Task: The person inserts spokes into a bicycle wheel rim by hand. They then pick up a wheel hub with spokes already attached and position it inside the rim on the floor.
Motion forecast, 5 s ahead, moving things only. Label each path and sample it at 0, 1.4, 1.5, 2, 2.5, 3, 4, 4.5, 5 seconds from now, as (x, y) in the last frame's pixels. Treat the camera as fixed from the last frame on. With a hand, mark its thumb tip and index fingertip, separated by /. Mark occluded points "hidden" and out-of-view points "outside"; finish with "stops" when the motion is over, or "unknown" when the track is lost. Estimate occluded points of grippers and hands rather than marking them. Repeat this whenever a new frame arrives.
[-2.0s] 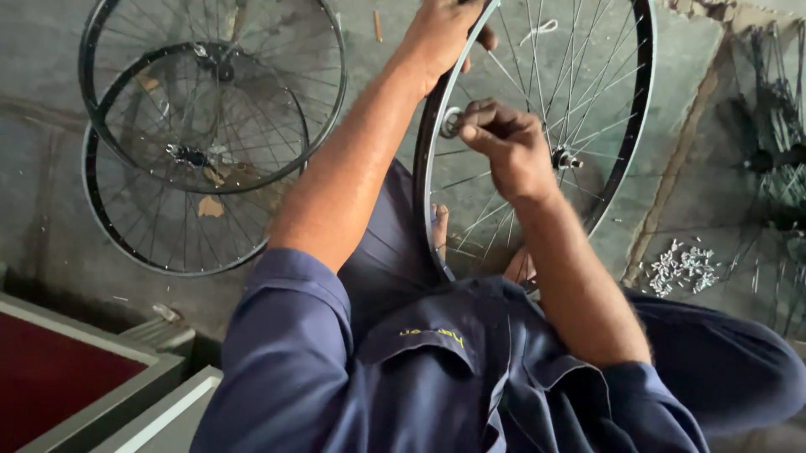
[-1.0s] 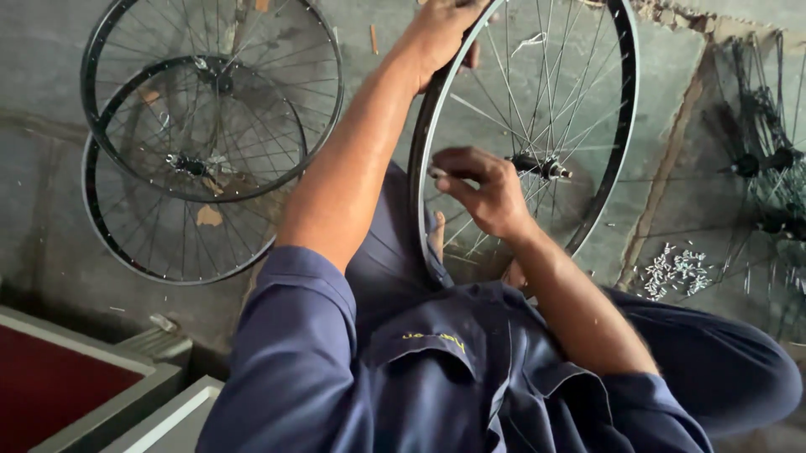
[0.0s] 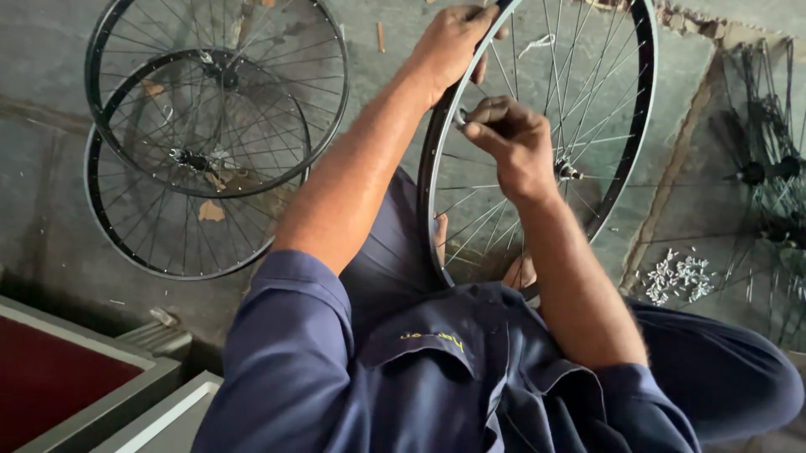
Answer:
small round metal spoke wrench: (461, 118) (460, 120) (463, 117) (448, 159) (471, 94) (469, 104) (479, 82) (482, 79) (471, 102)
left hand: (494, 5)/(502, 36) (489, 11)/(497, 42) (490, 12)/(497, 43) outside/(495, 22) outside/(505, 19) (498, 4)/(502, 28) (495, 19)/(490, 35) (495, 18)/(492, 32) (499, 14)/(497, 28)
right hand: (462, 131)/(472, 116) (455, 136)/(463, 110) (459, 132)/(471, 117) (449, 166)/(455, 149) (475, 98)/(468, 89) (468, 121)/(480, 109) (487, 82)/(482, 75) (468, 101)/(479, 78) (469, 111)/(471, 93)

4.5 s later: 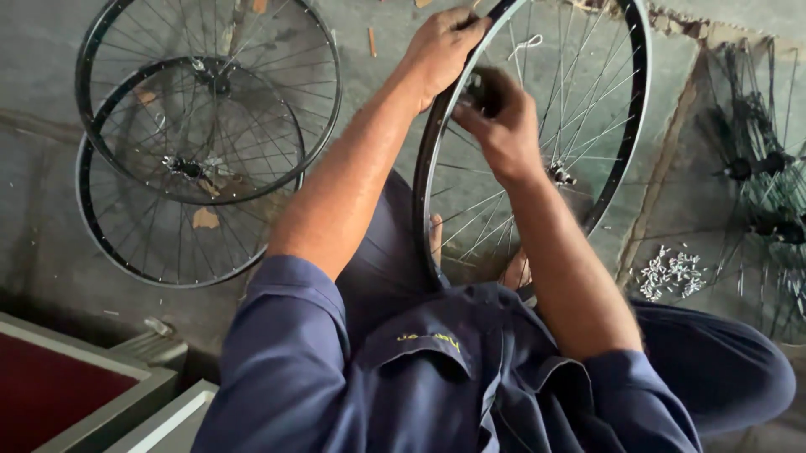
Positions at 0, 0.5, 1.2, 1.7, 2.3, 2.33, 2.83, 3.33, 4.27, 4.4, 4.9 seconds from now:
black spoked bicycle wheel: (534, 154) (531, 161) (536, 160) (536, 161) (537, 161) (537, 159) (544, 166) (535, 168) hidden hidden (187, 116)
small round metal spoke wrench: (474, 83) (463, 106) (469, 97) (471, 108) (473, 112) (470, 112) (482, 112) (486, 116) outside hidden hidden
left hand: (486, 23)/(483, 36) (490, 18)/(488, 33) (478, 45)/(473, 55) (478, 50)/(475, 58) (479, 55)/(477, 63) (479, 55)/(478, 62) (487, 55)/(486, 64) (536, 70)/(511, 51) unknown
right hand: (460, 105)/(471, 82) (461, 115)/(463, 97) (473, 101)/(475, 88) (458, 120)/(463, 90) (460, 125)/(459, 97) (460, 126)/(464, 93) (467, 116)/(486, 102) (474, 122)/(488, 112) outside outside (765, 231)/(768, 231)

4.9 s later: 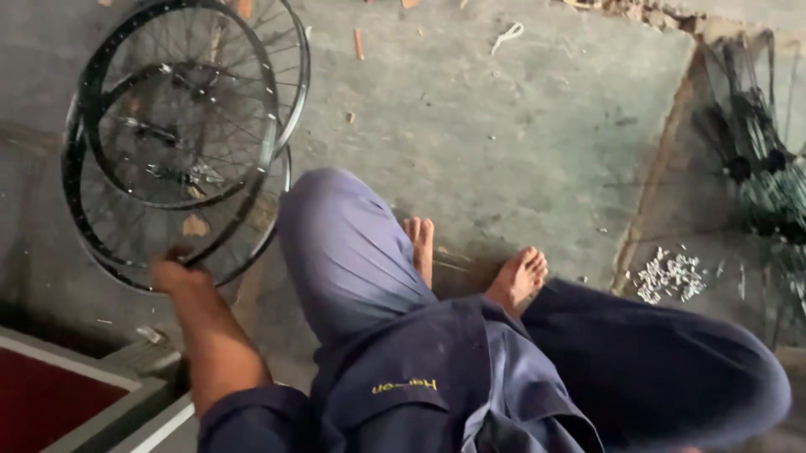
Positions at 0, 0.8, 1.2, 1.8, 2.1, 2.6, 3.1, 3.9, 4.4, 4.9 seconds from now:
black spoked bicycle wheel: (170, 141) (246, 128) stops
bare black bicycle rim: hidden outside outside outside (676, 19) (708, 140) outside (550, 115) stops
left hand: (157, 246)/(169, 238) outside outside outside outside outside outside (546, 267)/(542, 253) (527, 267)/(531, 257) (532, 270)/(535, 255)
right hand: (749, 218)/(755, 217) (548, 201)/(600, 153) (543, 205)/(594, 160) (555, 212)/(603, 163) (523, 246)/(544, 189) (614, 287)/(645, 216) outside (755, 240)/(794, 236) outside outside

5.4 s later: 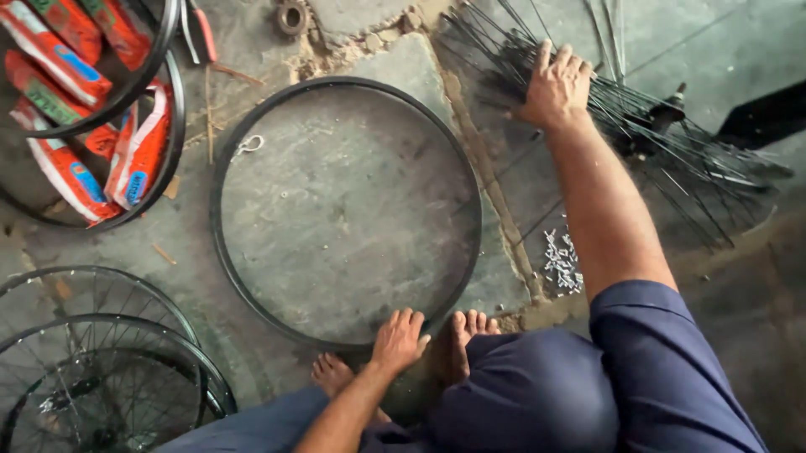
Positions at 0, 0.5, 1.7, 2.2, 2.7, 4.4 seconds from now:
bare black bicycle rim: (348, 213) (352, 214) (346, 230) (345, 217) (344, 214) (292, 279)
black hub with loose spokes: (557, 91) (590, 76) hidden hidden hidden (167, 339)
black hub with loose spokes: (657, 123) (657, 123) hidden hidden hidden (229, 414)
left hand: (428, 338)/(417, 321) (425, 338)/(418, 321) (422, 300)/(411, 298) (423, 293)/(412, 289) (419, 281)/(409, 279) (350, 160)/(344, 150)
right hand: (508, 107)/(554, 29) (557, 81)/(583, 42) unknown

